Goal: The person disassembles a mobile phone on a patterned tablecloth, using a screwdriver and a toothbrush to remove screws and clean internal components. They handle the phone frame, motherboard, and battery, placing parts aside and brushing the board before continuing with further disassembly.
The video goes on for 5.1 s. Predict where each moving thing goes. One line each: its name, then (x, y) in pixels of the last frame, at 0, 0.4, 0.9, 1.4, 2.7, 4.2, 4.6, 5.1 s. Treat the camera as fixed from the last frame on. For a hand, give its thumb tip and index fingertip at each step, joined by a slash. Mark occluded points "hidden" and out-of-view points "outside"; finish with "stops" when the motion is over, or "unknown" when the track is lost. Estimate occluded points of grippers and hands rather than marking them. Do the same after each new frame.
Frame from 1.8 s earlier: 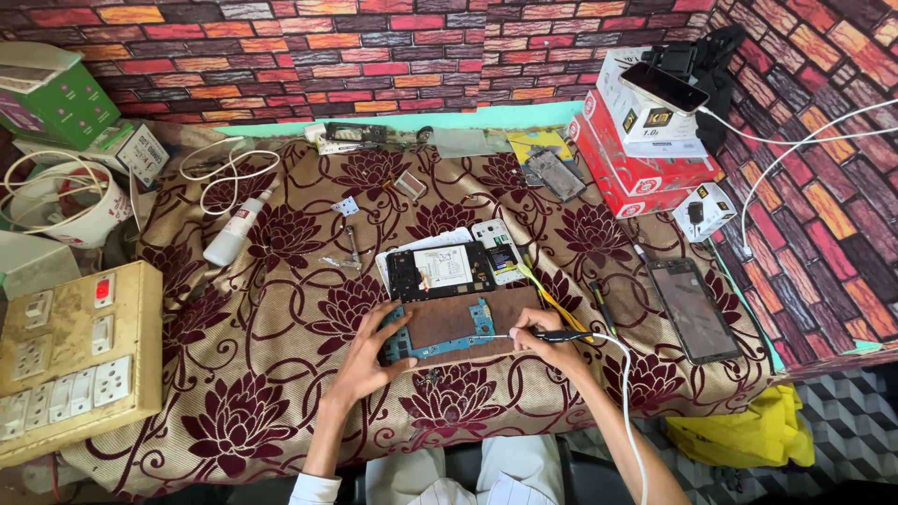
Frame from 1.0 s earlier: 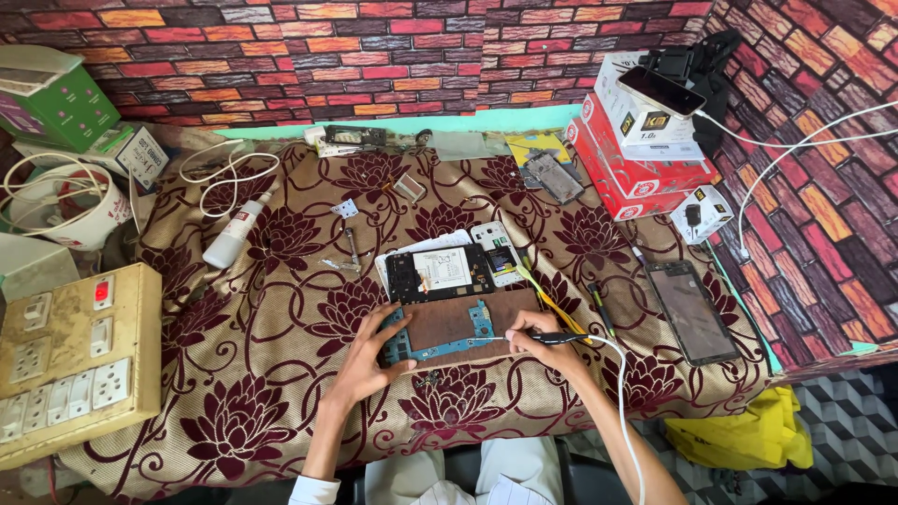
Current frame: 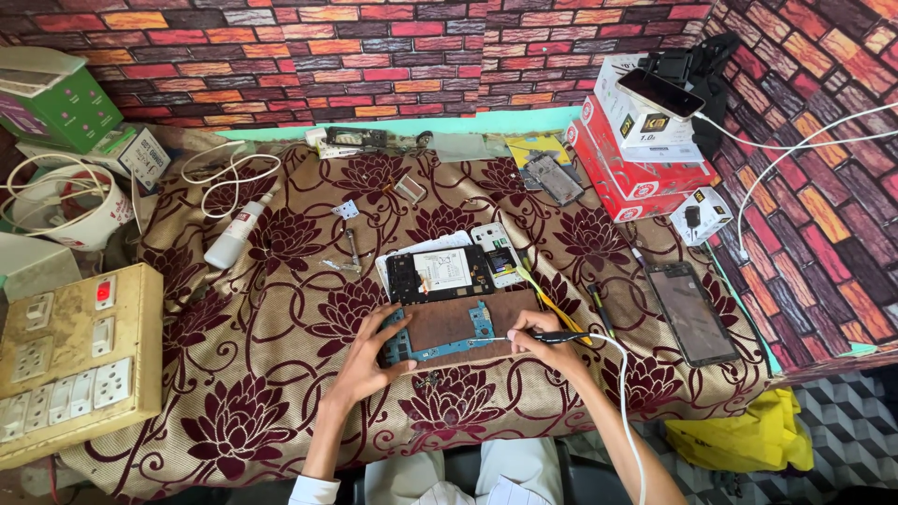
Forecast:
black soldering iron with white cord: (546, 337) (550, 335) (551, 336) (552, 335) (548, 337) (532, 352) stops
left hand: (415, 374)/(409, 320) (414, 374)/(408, 319) (414, 375)/(408, 319) (415, 374)/(408, 318) (415, 374)/(409, 319) (425, 373)/(412, 315) (433, 371)/(417, 312) (433, 371)/(417, 314)
right hand: (509, 335)/(515, 341) (515, 335)/(521, 341) (515, 335)/(522, 341) (514, 336)/(521, 342) (510, 339)/(515, 343) (495, 351)/(497, 354) stops

